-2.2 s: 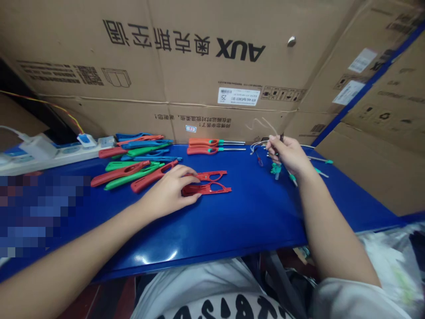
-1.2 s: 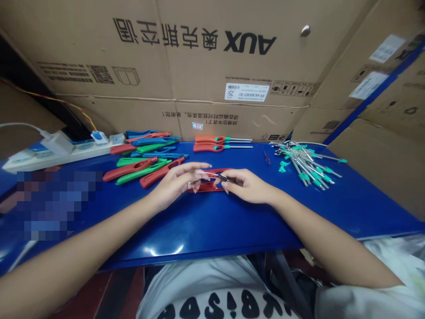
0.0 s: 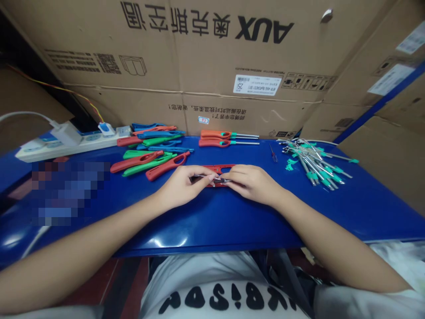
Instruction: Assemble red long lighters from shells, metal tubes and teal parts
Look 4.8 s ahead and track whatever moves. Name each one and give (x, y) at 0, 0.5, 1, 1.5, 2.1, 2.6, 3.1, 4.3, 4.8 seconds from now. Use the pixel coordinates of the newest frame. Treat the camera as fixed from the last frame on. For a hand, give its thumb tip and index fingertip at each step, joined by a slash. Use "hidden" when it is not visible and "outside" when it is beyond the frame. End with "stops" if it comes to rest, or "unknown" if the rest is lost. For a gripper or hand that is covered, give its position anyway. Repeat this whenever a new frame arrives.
left hand: (218, 177)/(219, 179) (217, 175)/(217, 186) (218, 178)/(217, 182) (217, 182)/(221, 184) (216, 187)/(224, 187) (222, 185)/(222, 183) (222, 184)/(218, 195) (217, 181)/(220, 177) (218, 183)/(220, 178)

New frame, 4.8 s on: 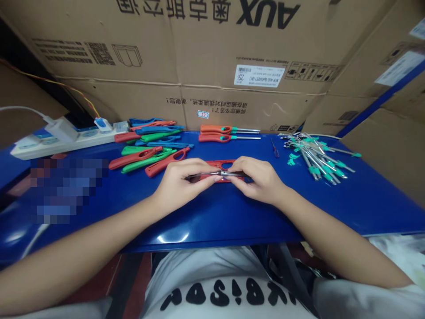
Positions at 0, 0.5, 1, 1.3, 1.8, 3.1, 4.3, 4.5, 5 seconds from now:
metal tube with teal part and wires: (234, 175) (232, 175) (229, 177) (225, 177) (240, 161) (253, 180) (252, 178) (253, 175) (249, 188)
left hand: (219, 179)/(220, 174) (217, 177)/(221, 173) (220, 181)/(221, 177) (221, 182)/(217, 179) (221, 184)/(219, 164) (217, 179)/(218, 178) (215, 178)/(219, 178) (214, 174)/(218, 172) (218, 180)/(226, 163)
right hand: (230, 178)/(229, 177) (230, 178)/(224, 175) (229, 180)/(224, 176) (232, 180)/(215, 175) (241, 165)/(229, 160) (245, 182)/(239, 181) (244, 181)/(244, 179) (242, 177)/(243, 176) (232, 177)/(232, 182)

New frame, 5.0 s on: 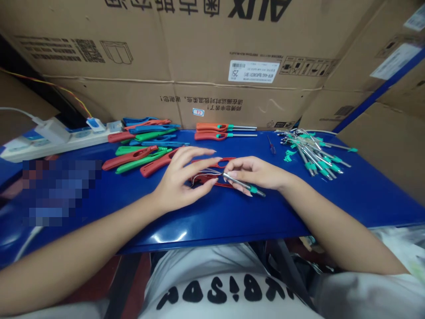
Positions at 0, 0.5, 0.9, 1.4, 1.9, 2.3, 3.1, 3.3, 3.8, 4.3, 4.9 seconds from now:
metal tube with teal part and wires: (244, 185) (241, 188) (240, 189) (236, 191) (235, 192) (241, 182) (245, 184) (246, 184) (247, 185) (244, 185) (245, 180)
left hand: (213, 178)/(220, 161) (218, 184)/(222, 180) (219, 188)/(223, 182) (219, 193)/(223, 188) (221, 195)/(224, 189) (227, 184)/(228, 181) (237, 187)/(237, 184) (235, 188)/(239, 184) (237, 189)/(241, 187) (236, 188)/(240, 185) (232, 191)/(236, 179)
right hand: (227, 175)/(228, 180) (227, 189)/(224, 187) (226, 186)/(223, 193) (225, 190)/(224, 198) (226, 194)/(225, 196) (232, 190)/(230, 186) (242, 187)/(243, 185) (243, 188)/(243, 186) (247, 187)/(248, 187) (247, 185)/(248, 187) (240, 183)/(239, 182)

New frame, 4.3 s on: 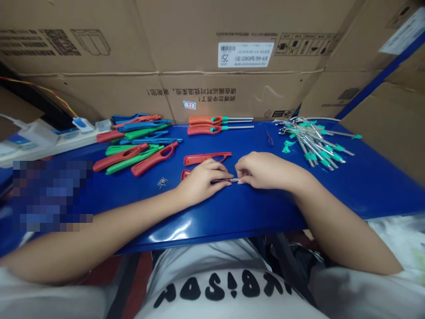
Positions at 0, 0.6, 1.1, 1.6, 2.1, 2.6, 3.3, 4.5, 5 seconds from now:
metal tube with teal part and wires: (239, 180) (239, 175) (232, 177) (232, 177) (230, 177) (243, 172) (246, 169) (244, 165) (236, 166)
left hand: (231, 184)/(235, 180) (226, 187)/(230, 175) (201, 182)/(202, 181) (199, 174)/(204, 172) (200, 174)/(207, 174) (200, 171)/(204, 171) stops
right hand: (243, 180)/(244, 182) (234, 179)/(234, 177) (221, 182)/(220, 181) (224, 185)/(220, 181) (227, 183)/(221, 181) (216, 188)/(205, 185) (210, 185)/(206, 182) (209, 181)/(211, 181) (214, 170)/(223, 164)

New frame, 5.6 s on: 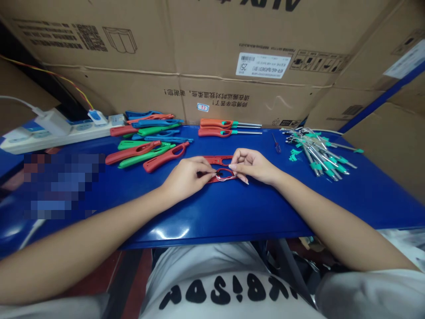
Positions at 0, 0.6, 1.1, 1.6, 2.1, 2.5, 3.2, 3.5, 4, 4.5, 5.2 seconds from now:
metal tube with teal part and wires: (248, 169) (250, 170) (254, 170) (256, 168) (260, 173) (261, 174) (261, 175) (261, 175) (256, 172) stops
left hand: (214, 173)/(218, 175) (210, 178)/(211, 179) (212, 177)/(213, 180) (211, 188)/(215, 182) (214, 187)/(219, 182) (212, 187)/(216, 181) (217, 187)/(220, 182) (214, 186)/(222, 178) (213, 185)/(217, 180) (211, 181)/(222, 179) (212, 180)/(224, 179)
right hand: (230, 168)/(235, 165) (229, 169)/(235, 167) (223, 177)/(226, 175) (224, 176)/(223, 179) (230, 175)/(228, 180) (228, 177)/(228, 179) (227, 178)/(229, 180) (228, 176)/(230, 181) (230, 178)/(234, 180) stops

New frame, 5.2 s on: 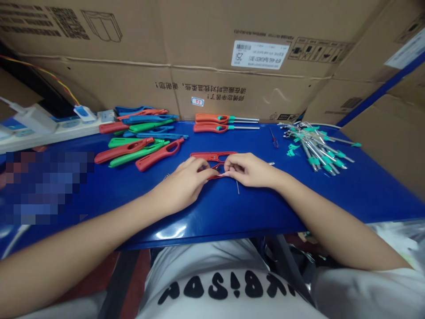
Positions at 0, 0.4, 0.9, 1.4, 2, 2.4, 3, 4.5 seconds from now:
metal tube with teal part and wires: (254, 167) (254, 168) (252, 165) (251, 164) (250, 164) (249, 163) stops

